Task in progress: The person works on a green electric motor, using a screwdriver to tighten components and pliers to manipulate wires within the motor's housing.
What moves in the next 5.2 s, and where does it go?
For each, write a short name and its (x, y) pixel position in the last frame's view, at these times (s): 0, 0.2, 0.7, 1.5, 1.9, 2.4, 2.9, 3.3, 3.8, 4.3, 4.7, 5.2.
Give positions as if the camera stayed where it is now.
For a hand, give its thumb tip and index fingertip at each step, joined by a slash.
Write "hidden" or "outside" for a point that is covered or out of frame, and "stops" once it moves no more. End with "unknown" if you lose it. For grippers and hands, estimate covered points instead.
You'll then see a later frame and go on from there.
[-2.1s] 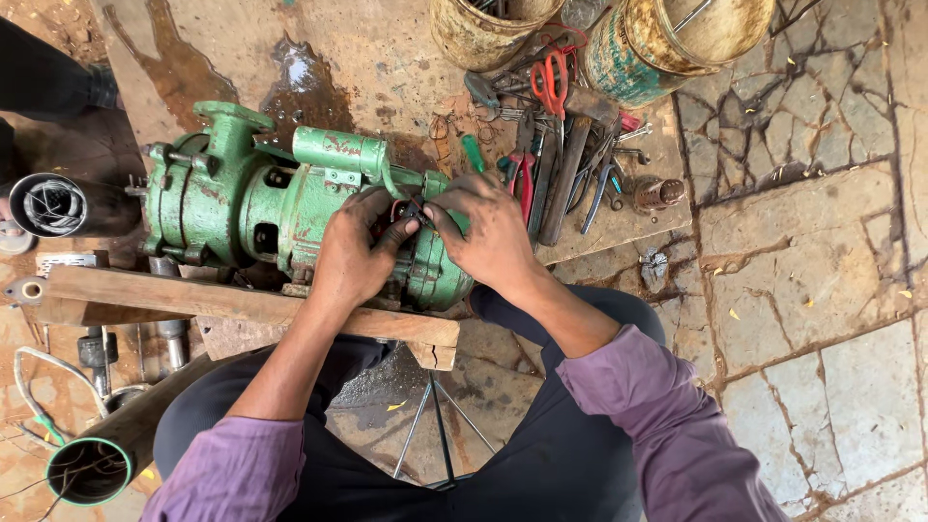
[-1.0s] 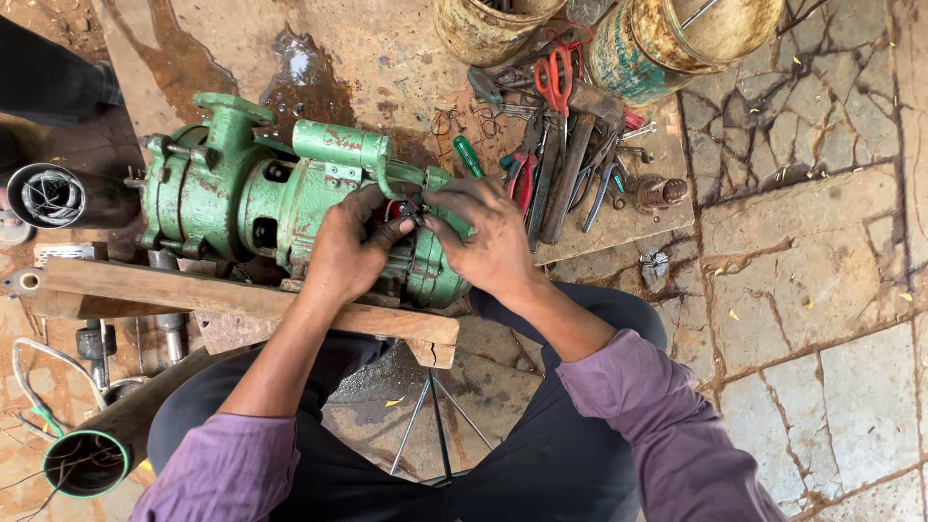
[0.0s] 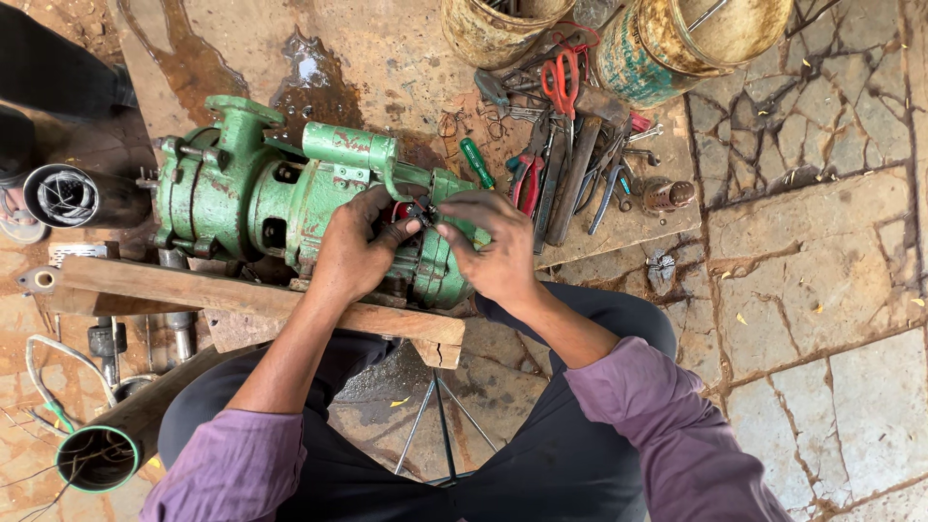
green capacitor cable: (393, 186) (393, 186) (393, 186) (393, 186) (393, 186) (393, 186) (393, 186) (397, 173) (415, 152) (393, 190) stops
right hand: (441, 222)/(445, 210) (444, 224)/(445, 211) (443, 220)/(444, 208) (436, 223)/(442, 205) (438, 221)/(446, 204) (440, 215)/(438, 201) (457, 204)/(455, 200) (423, 199)/(429, 187) (444, 194)/(450, 196) (436, 207)/(434, 193) (438, 204)/(438, 197) (441, 208)/(442, 203)

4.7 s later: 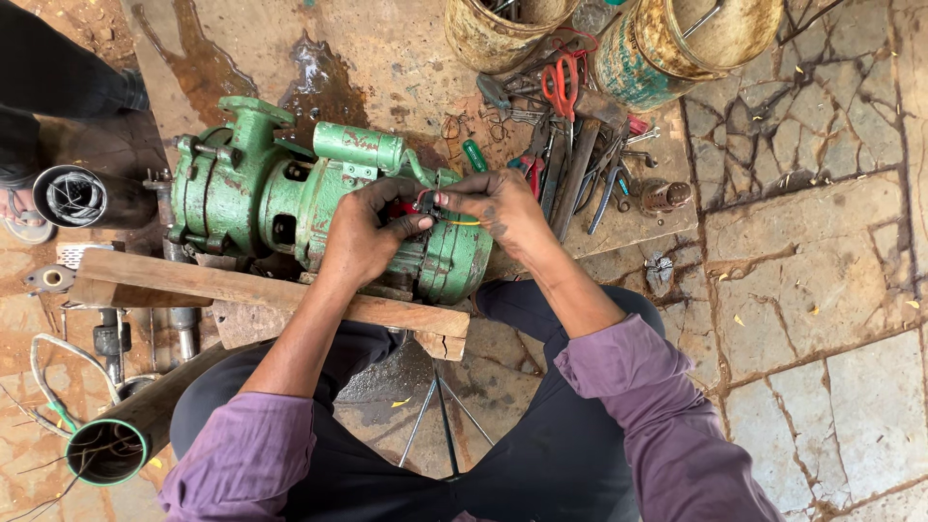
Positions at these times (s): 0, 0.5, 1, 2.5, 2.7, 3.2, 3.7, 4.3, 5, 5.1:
left hand: (431, 226)/(419, 193) (429, 226)/(418, 195) (429, 227)/(418, 196) (272, 164)/(261, 159) (290, 167)/(279, 162) (314, 138)/(309, 140) (330, 151)/(326, 151) (403, 233)/(414, 187) (402, 223)/(418, 192) (406, 232)/(417, 197)
right hand: (442, 201)/(442, 195) (445, 206)/(446, 201) (445, 211)/(451, 205) (526, 108)/(509, 100) (511, 139)/(508, 132) (441, 110)/(428, 101) (456, 98)/(449, 85) (503, 210)/(525, 197) (502, 192)/(520, 197) (521, 178)/(528, 180)

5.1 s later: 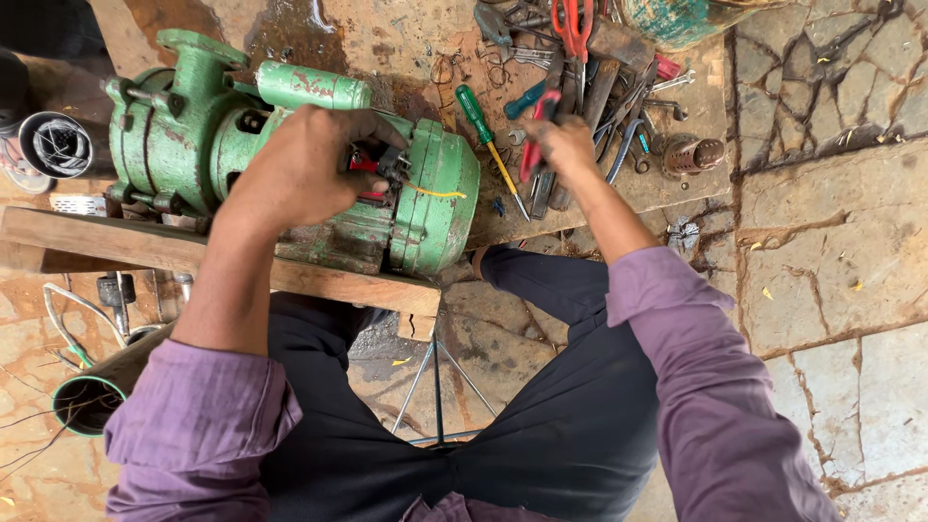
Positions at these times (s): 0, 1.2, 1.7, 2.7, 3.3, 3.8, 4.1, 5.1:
red-handled pliers: (542, 116) (510, 107) (521, 104) (506, 101) stops
left hand: (383, 185)/(395, 144) (375, 186)/(387, 137) (400, 178)/(379, 146) (384, 175)/(378, 163) (402, 203)/(391, 185) (403, 205)/(389, 184) (403, 206)/(388, 187) (400, 211)/(388, 194)
right hand: (530, 126)/(538, 129) (513, 176)/(501, 154) (498, 114)/(523, 89) (405, 169)/(410, 156) (389, 161)/(388, 148) (362, 154)/(363, 139) (361, 152)/(359, 133) (354, 149)/(348, 129)

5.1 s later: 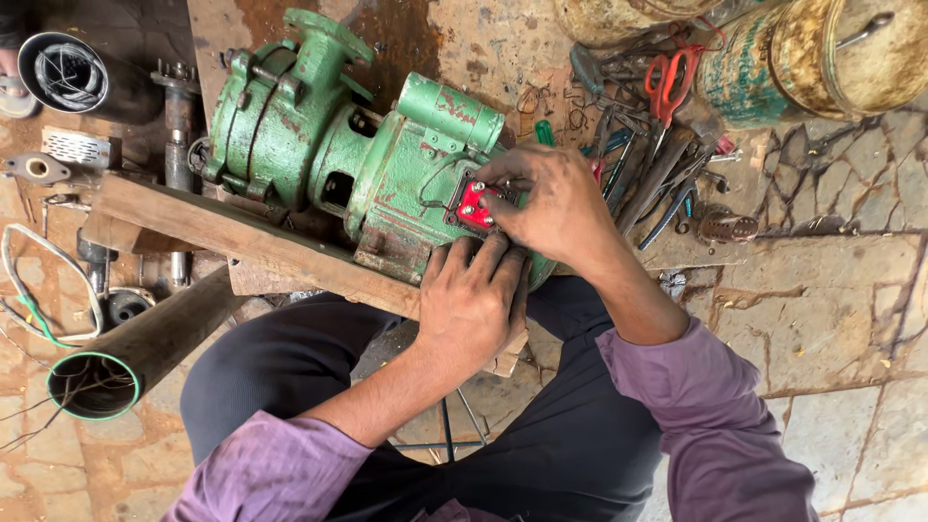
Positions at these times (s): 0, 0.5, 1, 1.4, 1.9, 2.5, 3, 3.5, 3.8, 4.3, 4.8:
green-handled screwdriver: (547, 138) (547, 138) (547, 138) (547, 138) (547, 138) (547, 138) (547, 138) (547, 138) (547, 138) (547, 138) (577, 173)
left hand: (521, 274)/(515, 256) (521, 276)/(517, 253) (525, 277)/(519, 250) (526, 277)/(522, 250) (476, 185)/(471, 166) (492, 226)/(512, 172) (493, 225)/(508, 188) (501, 225)/(516, 186) (502, 223)/(515, 182) (503, 212)/(511, 177) (505, 168)/(496, 153)
right hand: (486, 198)/(484, 176) (487, 195)/(486, 175) (491, 202)/(480, 182) (499, 201)/(472, 186) (514, 159)/(509, 141) (509, 223)/(525, 168) (573, 246)/(578, 243) (503, 250)/(510, 234) (496, 256)/(508, 234) (580, 227)/(579, 219) (583, 228)/(574, 241)

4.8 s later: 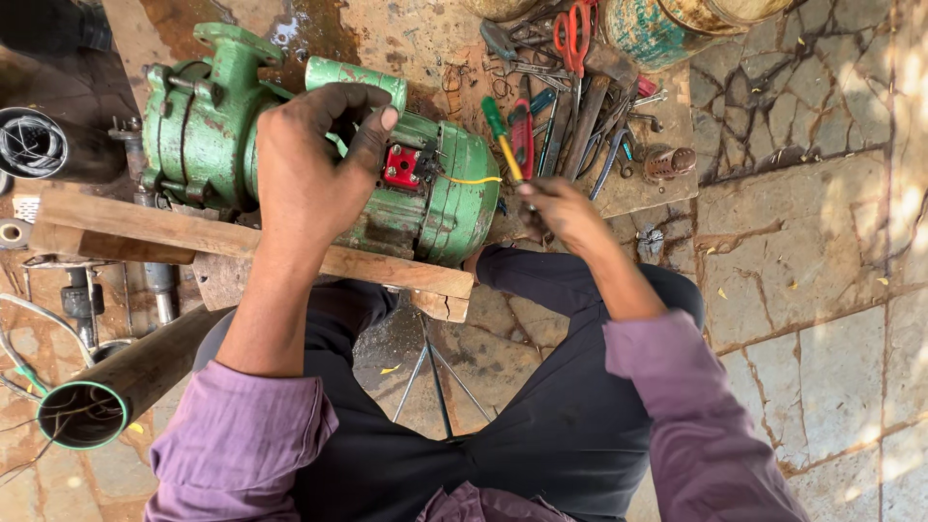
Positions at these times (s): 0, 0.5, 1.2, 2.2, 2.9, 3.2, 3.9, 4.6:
green-handled screwdriver: (503, 141) (437, 129) (417, 303) (413, 313) (422, 315) (435, 306) (447, 303) (446, 305)
left hand: (392, 114)/(384, 105) (451, 157)/(431, 134) (420, 291)/(419, 275) (423, 306)/(426, 290) (420, 283)/(420, 286) (419, 285)/(426, 278) (426, 292)/(442, 276) (422, 287)/(441, 278)
right hand: (521, 187)/(518, 203) (455, 246)/(452, 223) (461, 202)/(447, 189) (450, 202)/(441, 190) (541, 197)/(543, 185) (525, 209)/(527, 198) stops

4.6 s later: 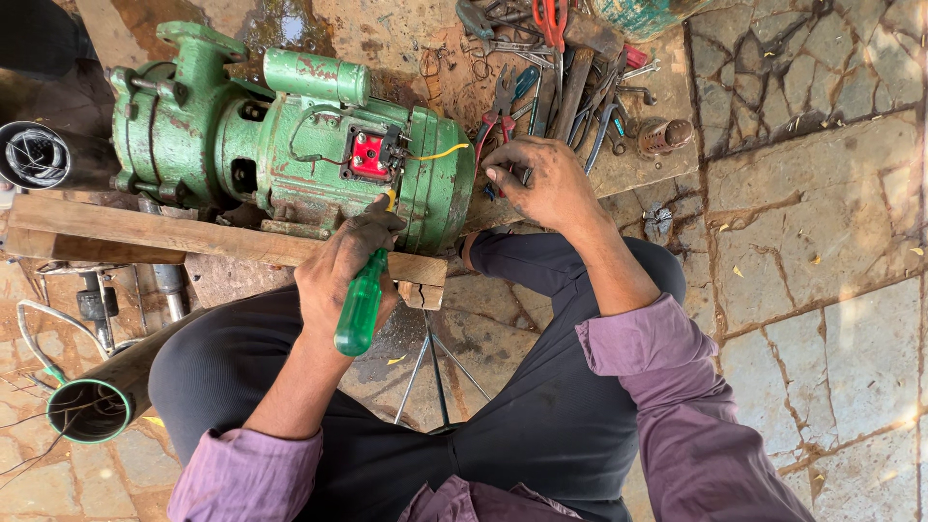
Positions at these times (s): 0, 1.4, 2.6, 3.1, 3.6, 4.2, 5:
green-handled screwdriver: (374, 261) (370, 265) (240, 132) (321, 100) (319, 106) stops
left hand: (371, 253)/(382, 240) (372, 257)/(379, 236) (272, 137)/(265, 133) (326, 126)/(305, 122) (318, 128)/(307, 116) (319, 122)/(305, 117) (323, 125)/(305, 133)
right hand: (488, 175)/(489, 165) (407, 179)/(403, 168) (459, 53)/(458, 33) (399, 167)/(406, 130) (367, 141)/(347, 123) (393, 89)/(383, 68) (481, 86)/(472, 81)

